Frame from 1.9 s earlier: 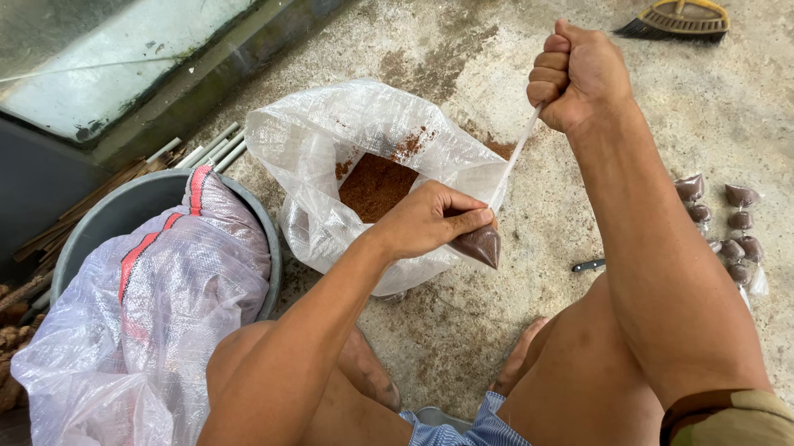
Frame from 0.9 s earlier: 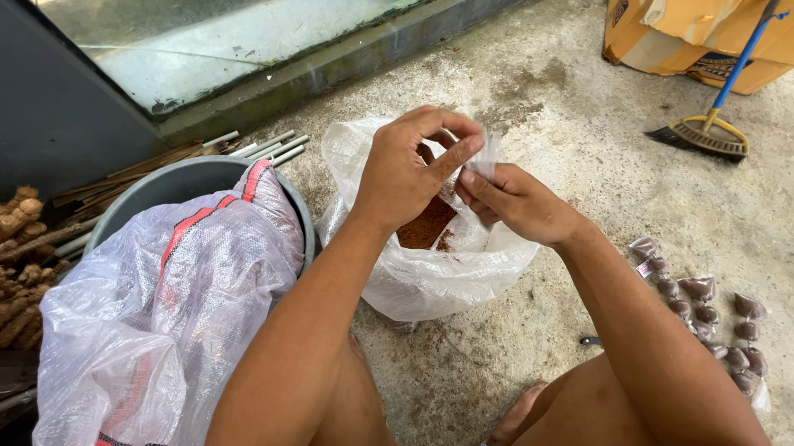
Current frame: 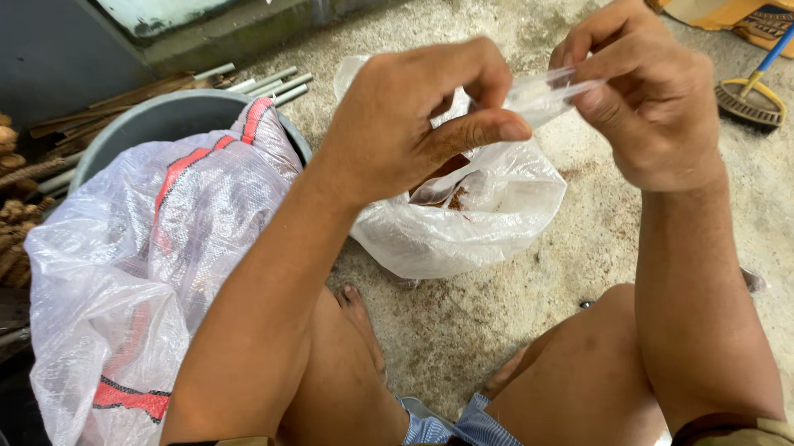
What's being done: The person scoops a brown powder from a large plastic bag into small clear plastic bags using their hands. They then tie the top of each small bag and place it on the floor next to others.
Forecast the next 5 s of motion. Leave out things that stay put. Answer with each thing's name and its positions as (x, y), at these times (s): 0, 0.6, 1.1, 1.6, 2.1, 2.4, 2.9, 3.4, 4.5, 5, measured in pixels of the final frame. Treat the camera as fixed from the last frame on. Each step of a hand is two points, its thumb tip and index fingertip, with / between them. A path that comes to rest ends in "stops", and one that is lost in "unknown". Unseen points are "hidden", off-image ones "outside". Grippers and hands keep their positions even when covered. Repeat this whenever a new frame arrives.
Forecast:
small clear plastic bag of brown powder: (509, 124) (438, 154) (512, 10) (459, 111) (427, 142) (428, 150) (427, 150) (428, 152) (438, 147) (422, 122)
left hand: (525, 135)/(494, 105) (476, 94)/(467, 78) (477, 43)/(483, 4) (501, 32)/(489, 1) (471, 88)/(461, 79) (477, 97)/(468, 93) (475, 98)/(467, 93) (472, 102)/(466, 96) (468, 53)/(455, 52) unknown
right hand: (571, 100)/(572, 95) (421, 179)/(411, 173) (420, 181)/(422, 175) (444, 130)/(451, 137) outside/(535, 28) outside outside/(500, 8) outside/(473, 13) (441, 101)/(432, 116) (415, 145)/(407, 147)

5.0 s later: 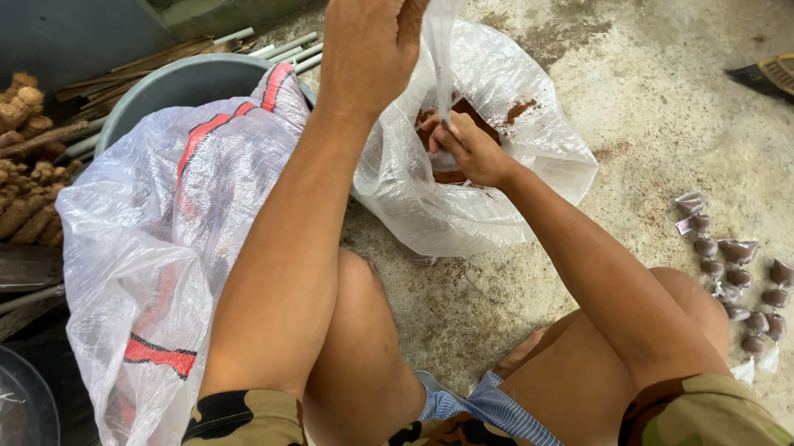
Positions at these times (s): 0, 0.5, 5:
small clear plastic bag of brown powder: (443, 105) (444, 122) (490, 195)
right hand: (435, 129)/(426, 131) (437, 129)/(438, 136) (500, 163)/(483, 183)

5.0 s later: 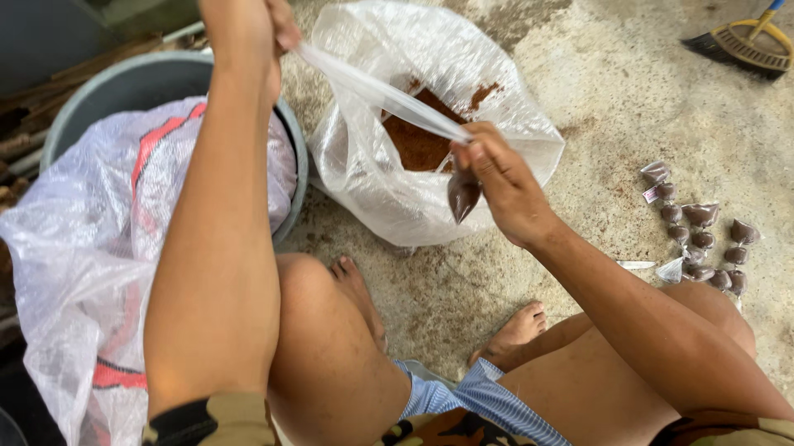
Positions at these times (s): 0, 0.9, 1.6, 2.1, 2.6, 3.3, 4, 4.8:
small clear plastic bag of brown powder: (463, 180) (497, 107) (492, 152) (538, 147) (536, 158) (492, 146) stops
left hand: outside (526, 72)/(476, 101) (468, 41)/(420, 90) (466, 73)/(418, 96) (542, 137)/(528, 130) (499, 78)/(503, 90) (500, 91)/(448, 15) (496, 102)/(479, 29)
right hand: (470, 146)/(455, 167) (503, 102)/(477, 103) (492, 116)/(487, 148) (539, 104)/(529, 115) (526, 108)/(521, 121) (509, 105)/(500, 114) (507, 97)/(487, 104) (499, 113)/(483, 132)

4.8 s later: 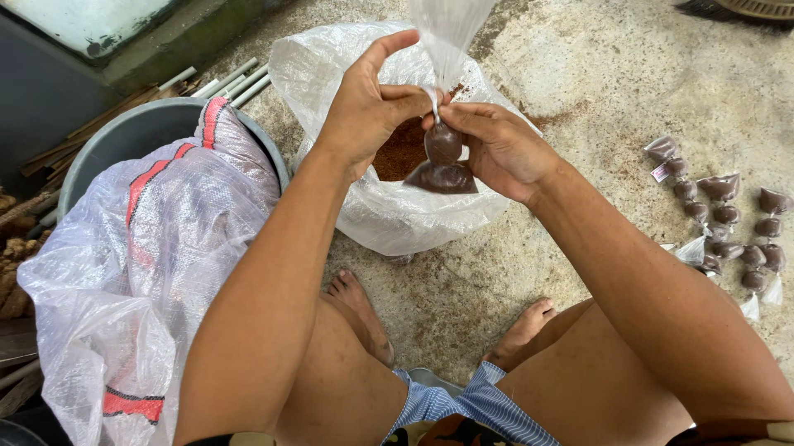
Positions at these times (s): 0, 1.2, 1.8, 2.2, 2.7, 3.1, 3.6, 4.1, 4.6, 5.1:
small clear plastic bag of brown powder: (443, 149) (458, 109) (464, 92) (449, 121) (464, 121) (446, 125) (430, 132) (464, 154) (472, 125) (501, 154)
left hand: (437, 103)/(414, 34) (444, 60)/(422, 15) (464, 138)/(410, 150) (420, 79)/(406, 113) (431, 160)/(404, 103) (456, 96)/(440, 92) (447, 77)/(448, 93) (478, 117)/(481, 122) (491, 90)/(492, 84) (537, 118)/(542, 125)
right hand: (442, 113)/(430, 134) (465, 51)/(468, 69) (465, 45)/(463, 66) (451, 82)/(459, 109) (479, 70)/(473, 91) (459, 83)/(443, 98) (468, 71)/(463, 87) (497, 35)/(488, 58) outside outside/(585, 4)

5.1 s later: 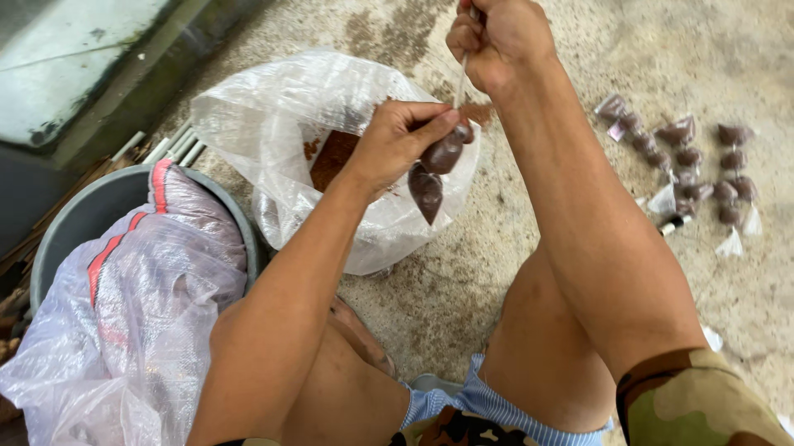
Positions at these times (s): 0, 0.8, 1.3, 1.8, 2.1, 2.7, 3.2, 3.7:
small clear plastic bag of brown powder: (439, 156) (447, 192) (422, 133) (386, 132) (401, 117) (386, 103) (398, 112) (397, 100)
left hand: (457, 117)/(468, 122) (466, 164)/(471, 176) (404, 93)/(412, 97) (316, 53)/(340, 76) (359, 80)/(357, 91) (367, 56)/(374, 70) (380, 59)/(381, 55) (383, 76)/(383, 84)
right hand: outside outside (426, 7)/(391, 44) (372, 96)/(378, 121) (390, 78)/(388, 100) (376, 81)/(377, 79) (399, 74)/(398, 65) (400, 58)/(380, 63)

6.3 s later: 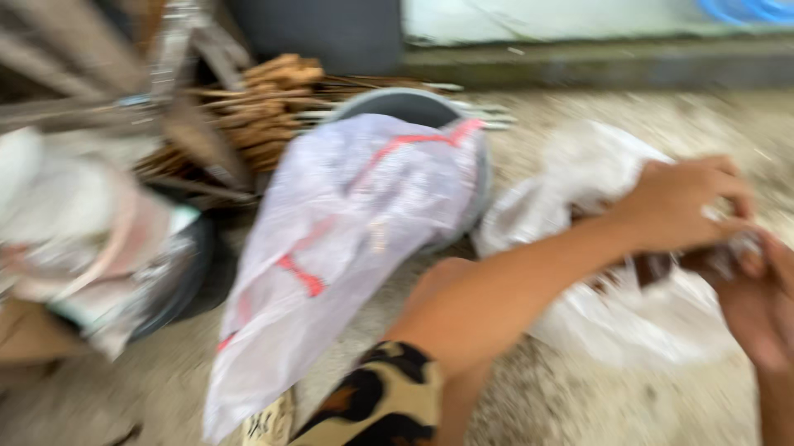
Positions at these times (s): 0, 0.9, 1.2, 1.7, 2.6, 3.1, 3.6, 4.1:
small clear plastic bag of brown powder: (676, 258) (773, 317) (793, 317) outside outside outside (793, 344) (747, 337)
left hand: (753, 235)/(745, 221) outside/(792, 299) outside/(789, 296) outside outside outside (739, 365)/(741, 304) (768, 281)/(720, 278)
right hand: outside/(777, 275) outside outside outside outside/(791, 333) outside/(786, 353) outside (771, 305)/(742, 325)

